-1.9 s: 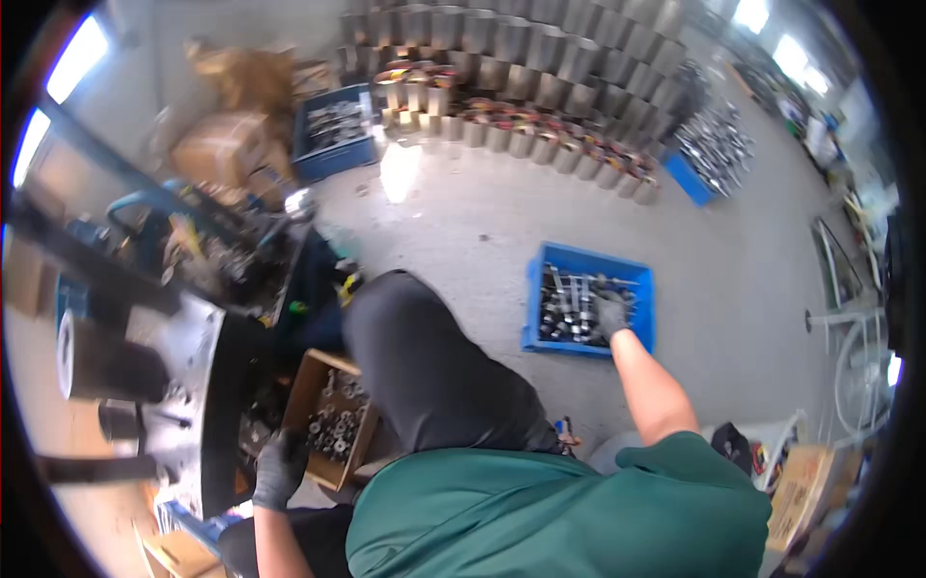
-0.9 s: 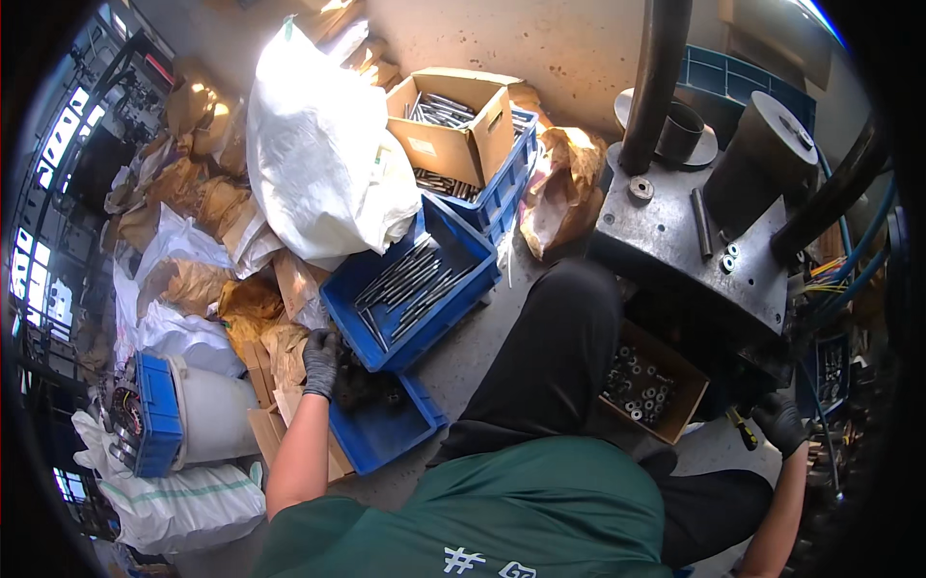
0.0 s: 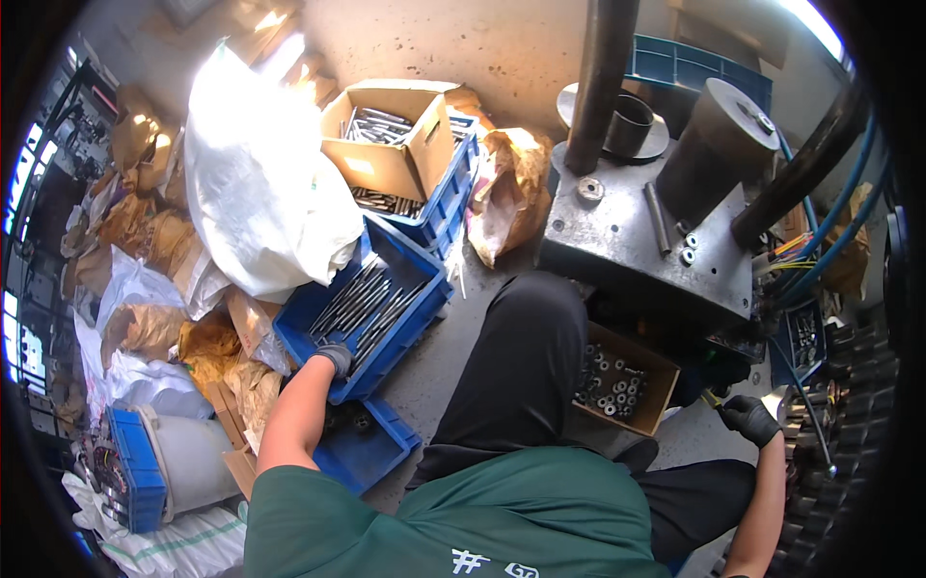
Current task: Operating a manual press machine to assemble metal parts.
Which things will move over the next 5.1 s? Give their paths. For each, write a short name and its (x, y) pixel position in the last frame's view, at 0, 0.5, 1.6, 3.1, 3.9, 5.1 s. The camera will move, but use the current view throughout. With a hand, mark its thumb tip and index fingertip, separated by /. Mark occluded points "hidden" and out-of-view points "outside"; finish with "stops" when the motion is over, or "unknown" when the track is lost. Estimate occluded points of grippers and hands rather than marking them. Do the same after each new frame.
thick steel ring die: (590, 189) (590, 189) hidden hidden hidden (745, 360)
dark blue cloth: (713, 369) (713, 369) (713, 369) (726, 371) (718, 368) (739, 367)
left hand: (342, 371)/(349, 362) (540, 207)/(529, 191) (580, 227)/(567, 215) (580, 221)/(580, 208) (699, 353)/(730, 320) (714, 366)/(731, 348)
right hand: (726, 415)/(723, 412) (717, 402)/(714, 402) (715, 406)/(716, 402) (715, 372)/(722, 355) (696, 352)/(700, 346) (710, 357)/(722, 337)

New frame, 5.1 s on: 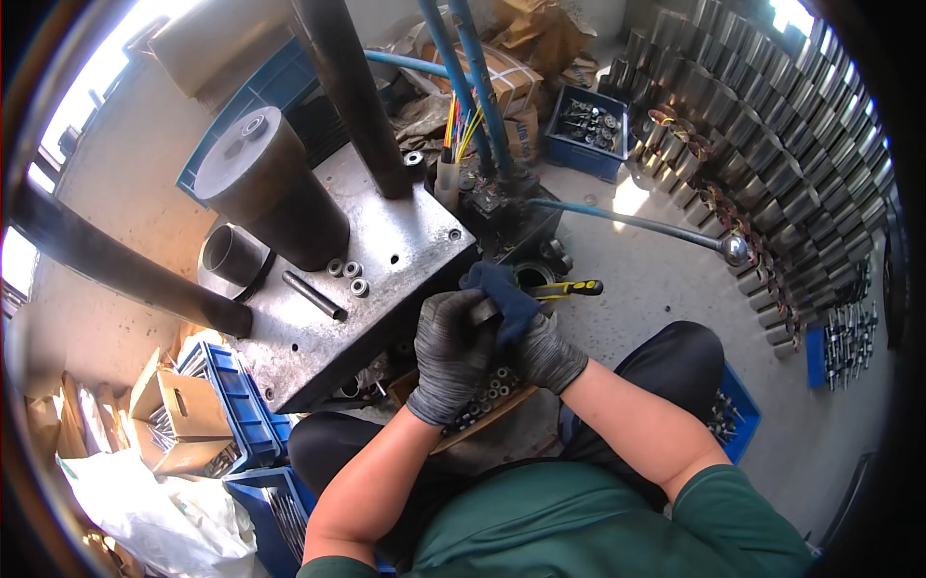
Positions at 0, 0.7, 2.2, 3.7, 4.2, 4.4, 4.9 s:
thick steel ring die: (483, 309) (479, 310) (490, 331) (480, 320) (474, 313) (482, 315) (476, 307)
dark blue cloth: (505, 298) (520, 299) (520, 286) (502, 316) (503, 292) (519, 285) (498, 290)
left hand: (488, 320)/(476, 297) (495, 323)/(476, 309) (494, 350)/(479, 319) (479, 325)/(471, 304) (486, 323)/(475, 306) stops
right hand: (479, 316)/(471, 285) (480, 314)/(483, 288) (505, 314)/(497, 289) (505, 298)/(482, 289) (501, 306)/(495, 285) (506, 289)/(498, 262) (503, 300)/(495, 278)

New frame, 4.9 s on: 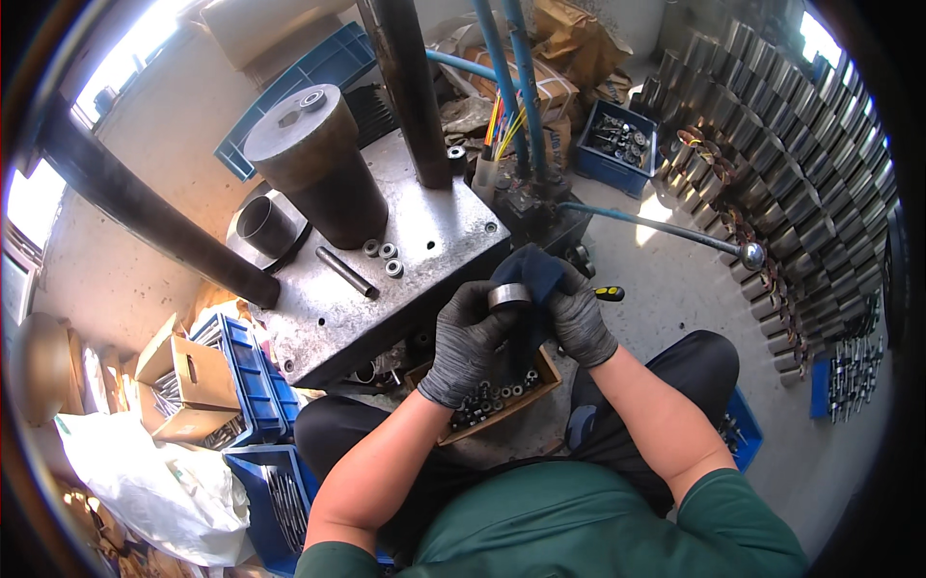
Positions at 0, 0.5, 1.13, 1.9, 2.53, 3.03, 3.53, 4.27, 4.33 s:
thick steel ring die: (508, 296) (358, 286) (321, 301) (314, 287) (277, 133) (289, 111) stops
dark blue cloth: (528, 283) (550, 265) (562, 255) stops
left hand: (516, 315)/(504, 295) (373, 288)/(355, 276) (340, 306)/(309, 280) (318, 283)/(290, 262) (283, 157)/(275, 134) (295, 120)/(287, 113) (209, 395)/(212, 395) (332, 514)/(320, 513) (330, 510)/(318, 509)
right hand: (532, 292)/(526, 272) (557, 302)/(565, 285) (449, 284)/(441, 276) (419, 304)/(412, 283) (434, 290)/(428, 287) (435, 283)/(431, 267) (488, 249)/(481, 229) (554, 226)/(534, 213) (555, 228)/(535, 213)

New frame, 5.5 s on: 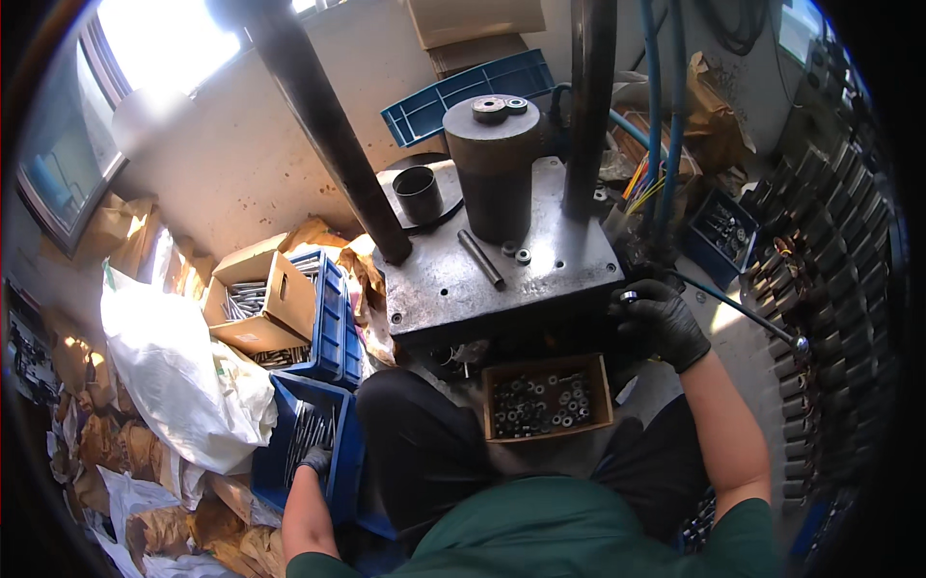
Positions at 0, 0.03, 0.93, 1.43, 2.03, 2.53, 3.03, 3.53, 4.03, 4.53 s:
slim steel shaft: hidden hidden (379, 281) (596, 340) (590, 328) (586, 331) (567, 327) (534, 326) (521, 312) (482, 211)
small ball bearing: (628, 296) (628, 297) (589, 280) (608, 294) (594, 315) (585, 322) (565, 337) (529, 318) (511, 297) (474, 204)
dark steel tube sleeve: (480, 259) (480, 259) (480, 259) (480, 259) (480, 259) (480, 259) (480, 259) (480, 258) (477, 251) (431, 180)
left hand: (337, 450)/(333, 447) (337, 450)/(334, 447) (402, 324)/(408, 303) (590, 385)/(593, 371) (578, 383)/(578, 367) (578, 387)/(581, 369) (578, 372)/(580, 347) (554, 338)/(555, 338) (532, 315)/(534, 315) (492, 213)/(483, 204)
right hand: (632, 304)/(623, 292) (633, 305)/(624, 293) (600, 282)/(592, 269) (617, 295)/(610, 285) (589, 311)/(580, 308) (581, 316)/(575, 319) (564, 334)/(556, 330) (668, 307)/(665, 290) (759, 343)/(763, 315) (742, 338)/(746, 316)

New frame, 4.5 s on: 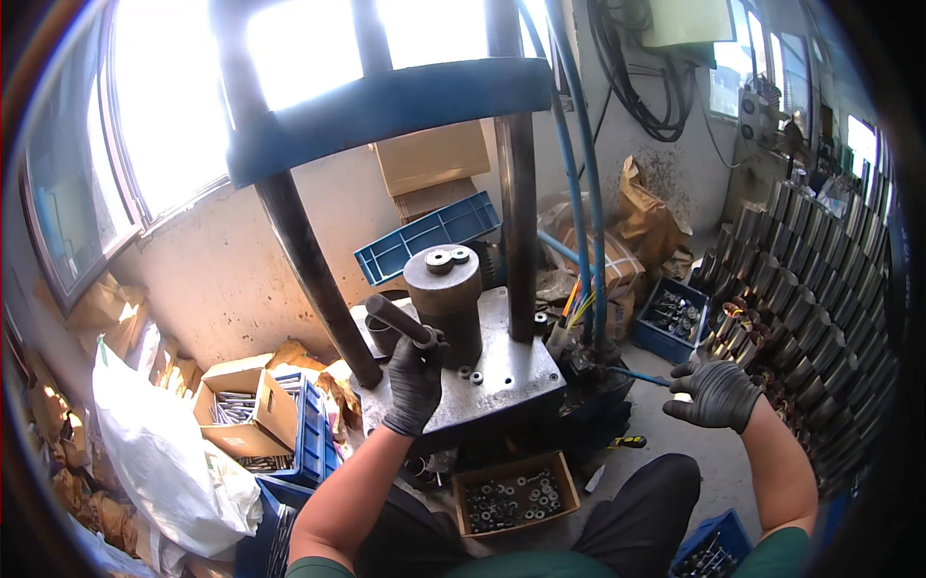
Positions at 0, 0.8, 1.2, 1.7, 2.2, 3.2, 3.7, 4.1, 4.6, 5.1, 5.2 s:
slim steel shaft: (437, 344) (426, 224) (417, 225) (428, 227) (431, 227) hidden hidden (437, 246) hidden hidden hidden
small ball bearing: (430, 338) (426, 215) (414, 215) (428, 215) (428, 216) (431, 220) (433, 224) (434, 222) hidden hidden hidden
dark steel tube sleeve: (396, 318) (419, 171) (390, 173) (420, 169) (420, 171) (425, 173) stops
blue press lever with steel knob: (657, 380) (661, 382) (662, 384) (660, 385) (660, 407) (658, 395) (653, 393) (650, 331) (658, 411) (657, 403) (656, 399)
left hand: (445, 345)/(437, 338) (439, 238)/(436, 233) (431, 231)/(432, 233) (441, 235)/(440, 231) (441, 229)/(441, 231) (442, 227)/(441, 227) (452, 227)/(438, 226) (429, 220)/(427, 225) (430, 219)/(437, 219) (430, 226)/(438, 224) (431, 227)/(438, 224)
right hand: (673, 407)/(678, 388) (673, 419)/(667, 400) (683, 420)/(678, 410) (678, 426)/(684, 415) (683, 467)/(685, 461) (689, 443)/(683, 436) (687, 422)/(686, 413) (674, 246)/(676, 228) (684, 473)/(682, 468) (683, 460)/(684, 457) (683, 444)/(683, 439)

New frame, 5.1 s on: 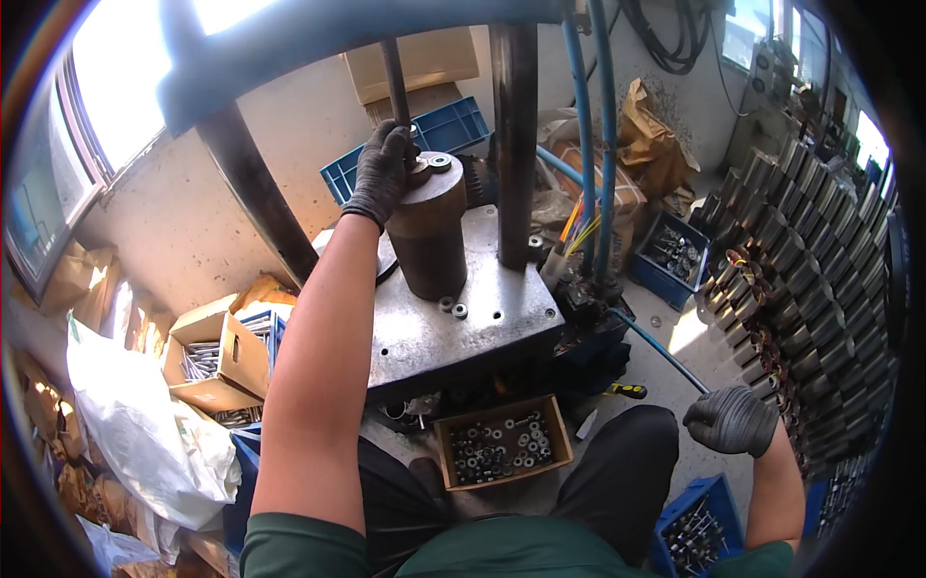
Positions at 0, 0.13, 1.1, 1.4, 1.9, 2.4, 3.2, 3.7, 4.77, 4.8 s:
small ball bearing: (460, 311) (460, 311) (460, 311) (460, 311) (460, 311) (460, 311) (460, 311) (462, 310) (436, 160) (434, 161)
dark steel tube sleeve: (396, 81) (397, 81) (400, 87) (400, 88) (401, 86) (401, 88) (416, 84) (419, 84) (399, 91) (393, 92)
blue press lever with steel knob: (667, 355) (668, 351) (667, 347) (667, 345) (665, 267) (666, 260) (689, 337) stops
left hand: (404, 131)/(414, 129) (405, 132)/(413, 129) (406, 136)/(414, 134) (407, 136)/(415, 133) (405, 140)/(415, 127) (387, 128)/(394, 124) (429, 129)/(421, 133) (433, 128)/(425, 133) (421, 131)/(414, 133) (418, 130)/(412, 133)
right hand: (694, 427)/(694, 422) (697, 410)/(696, 403) (699, 408)/(691, 397) (702, 402)/(695, 389) (687, 163)/(692, 165) (683, 165)/(684, 162) (622, 385)/(614, 365) (464, 318)/(470, 309) (440, 168)/(439, 157) (440, 169)/(439, 157)

